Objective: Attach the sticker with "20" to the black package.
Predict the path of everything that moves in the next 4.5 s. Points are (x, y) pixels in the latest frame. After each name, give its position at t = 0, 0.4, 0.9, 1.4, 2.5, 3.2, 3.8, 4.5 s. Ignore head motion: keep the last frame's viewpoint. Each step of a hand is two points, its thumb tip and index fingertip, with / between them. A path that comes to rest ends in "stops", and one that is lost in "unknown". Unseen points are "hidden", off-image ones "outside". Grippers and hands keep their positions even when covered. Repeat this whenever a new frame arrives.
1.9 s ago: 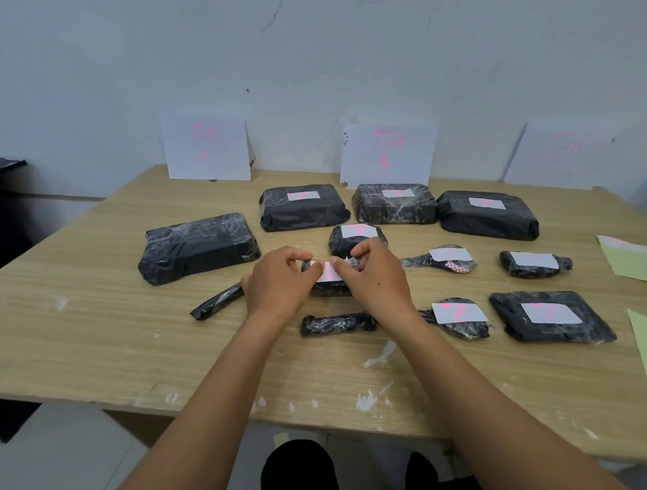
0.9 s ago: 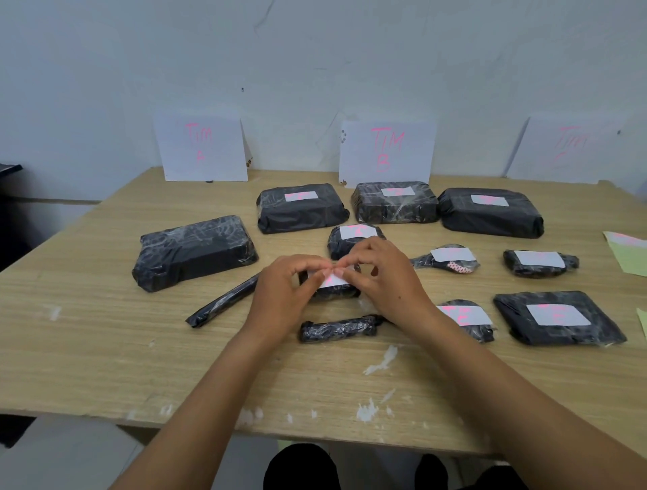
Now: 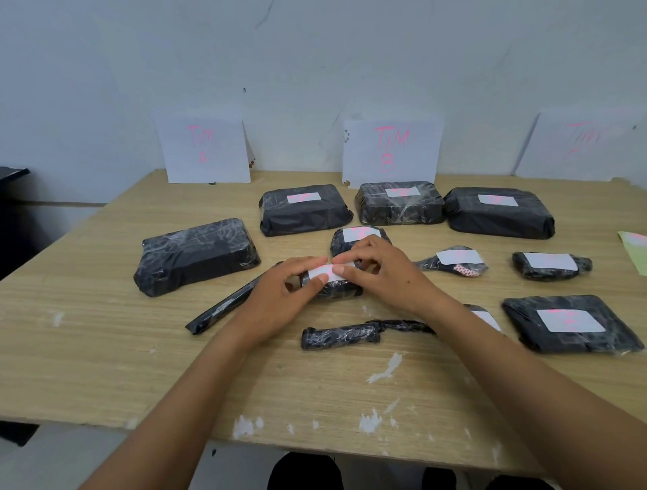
white sticker with pink writing: (328, 274) (336, 274) (336, 277) (332, 278) (341, 290) (336, 275) stops
left hand: (328, 275)/(332, 256) (339, 278)/(336, 256) (326, 288)/(331, 256) (333, 267)/(316, 246) (339, 281)/(346, 262) (334, 284)/(338, 255) (320, 290)/(325, 262) (332, 281)/(332, 253)
right hand: (333, 268)/(328, 260) (337, 276)/(329, 257) (350, 285)/(339, 257) (344, 257)/(345, 270) (351, 287)/(343, 271) (348, 283)/(339, 259) (354, 281)/(342, 262) (359, 275)/(349, 254)

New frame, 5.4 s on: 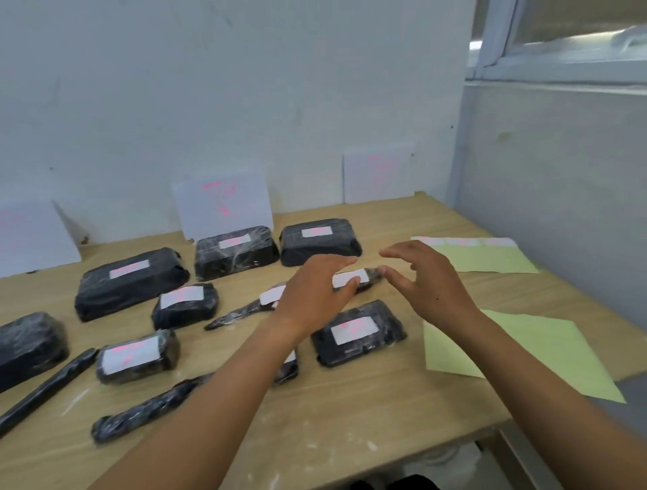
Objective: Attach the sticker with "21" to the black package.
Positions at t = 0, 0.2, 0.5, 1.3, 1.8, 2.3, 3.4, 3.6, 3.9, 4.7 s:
white sticker with pink writing: (429, 242) (429, 242) (429, 242) (429, 242) (427, 244) (435, 240) (446, 235) (452, 232) (461, 231) hidden
yellow sticker backing sheet: (480, 257) (480, 257) (480, 257) (480, 257) (494, 283) (490, 283) (483, 281) (483, 280) (483, 278) (469, 264)
left hand: (359, 276)/(357, 253) (400, 260)/(394, 243) (428, 263)/(421, 252) (433, 264)/(420, 243) (434, 264)/(421, 243) (434, 264)/(420, 242) (429, 260)/(431, 251) (428, 260)/(433, 249) (428, 260)/(434, 250) (428, 214)/(440, 226)
right hand: (378, 267)/(376, 254) (419, 257)/(419, 244) (441, 270)/(437, 262) (431, 254)/(431, 251) (427, 246)/(427, 251) (431, 244)/(433, 250) (452, 229)/(444, 244) (461, 226)/(449, 235) (474, 225)/(462, 227) (433, 219)/(430, 225)

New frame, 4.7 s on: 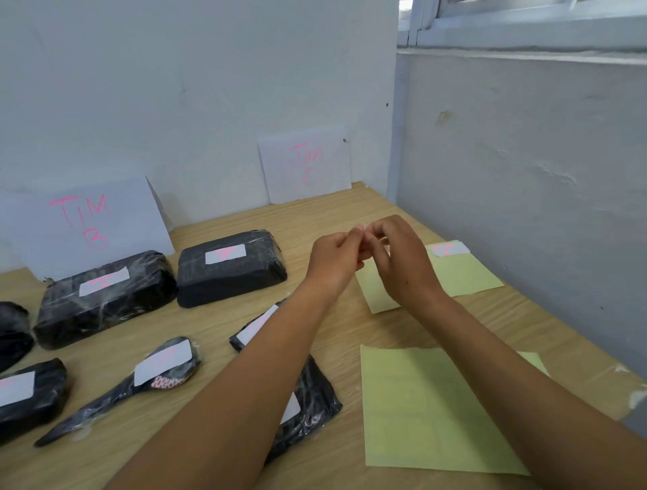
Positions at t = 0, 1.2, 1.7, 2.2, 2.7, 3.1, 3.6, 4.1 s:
left hand: (360, 227)/(375, 242) outside outside outside outside outside outside outside
right hand: (366, 233)/(363, 240) outside/(1, 382) outside outside outside outside outside outside

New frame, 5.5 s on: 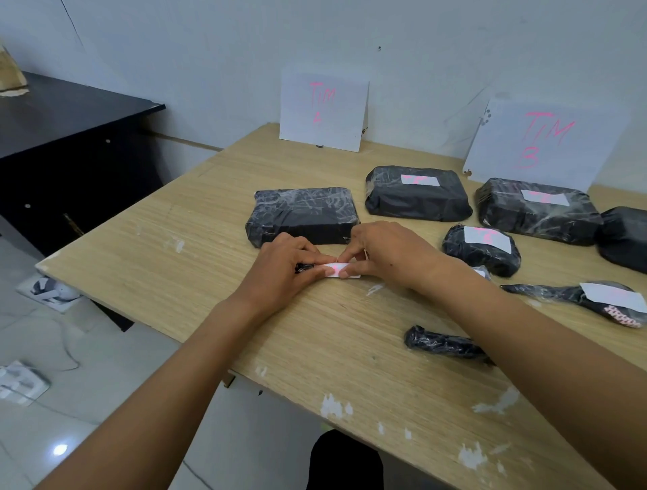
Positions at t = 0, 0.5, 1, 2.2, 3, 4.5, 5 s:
white sticker with pink writing: (340, 270) (336, 266) (338, 269) (340, 270) (340, 272) (337, 270) (320, 269)
long thin black wrapped package: (338, 270) (336, 267) (336, 269) (340, 270) (338, 273) (336, 270) (313, 265)
left hand: (333, 268)/(338, 252) (336, 268)/(337, 254) (329, 272)/(334, 257) (340, 273)/(340, 250) (322, 279)/(325, 258) (338, 273)/(338, 241) (462, 283)/(461, 247)
right hand: (335, 273)/(334, 262) (339, 270)/(334, 261) (344, 277)/(348, 267) (350, 274)/(350, 264) (353, 273)/(354, 261) (360, 258)/(359, 248) (472, 278)/(476, 260)

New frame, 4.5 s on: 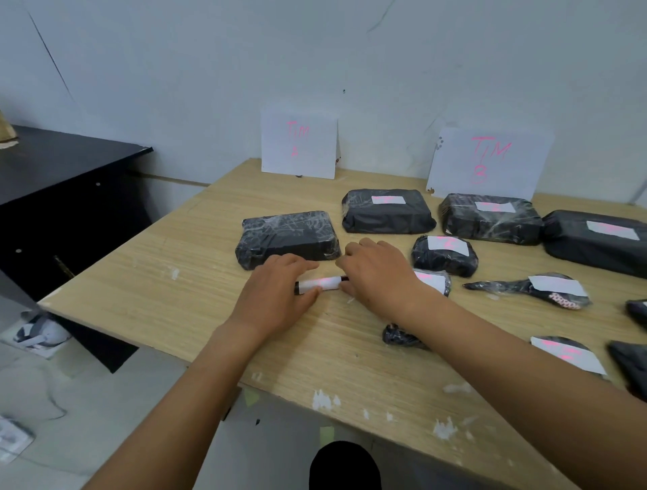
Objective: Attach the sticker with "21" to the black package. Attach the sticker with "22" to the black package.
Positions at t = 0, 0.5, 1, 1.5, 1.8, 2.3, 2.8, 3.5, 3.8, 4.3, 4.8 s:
left hand: (320, 284)/(319, 256) (422, 281)/(419, 251) outside outside outside outside outside outside outside outside outside
right hand: (339, 270)/(338, 262) (429, 276)/(433, 261) outside outside outside outside outside outside outside outside outside

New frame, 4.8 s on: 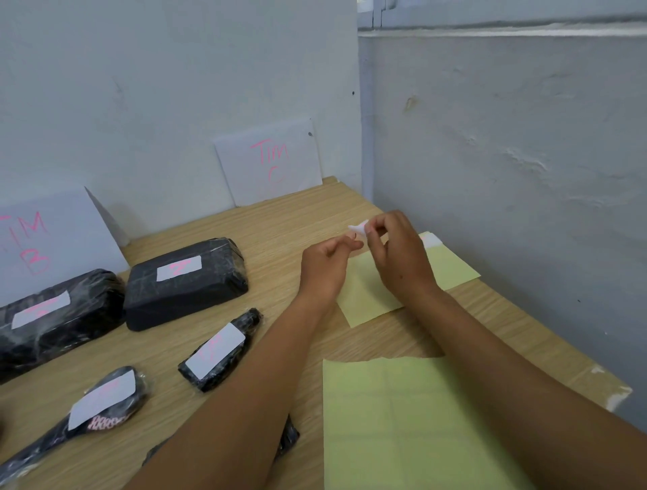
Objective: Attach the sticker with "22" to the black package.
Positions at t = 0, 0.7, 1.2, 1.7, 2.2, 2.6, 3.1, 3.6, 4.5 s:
white sticker with pink writing: (360, 229) (242, 227) (12, 288) outside outside outside outside outside outside
left hand: (354, 232)/(368, 238) (241, 228)/(248, 228) (3, 280)/(25, 278) outside outside outside outside outside outside
right hand: (369, 226)/(367, 231) (256, 225)/(278, 206) (84, 257)/(84, 271) outside outside outside outside outside outside

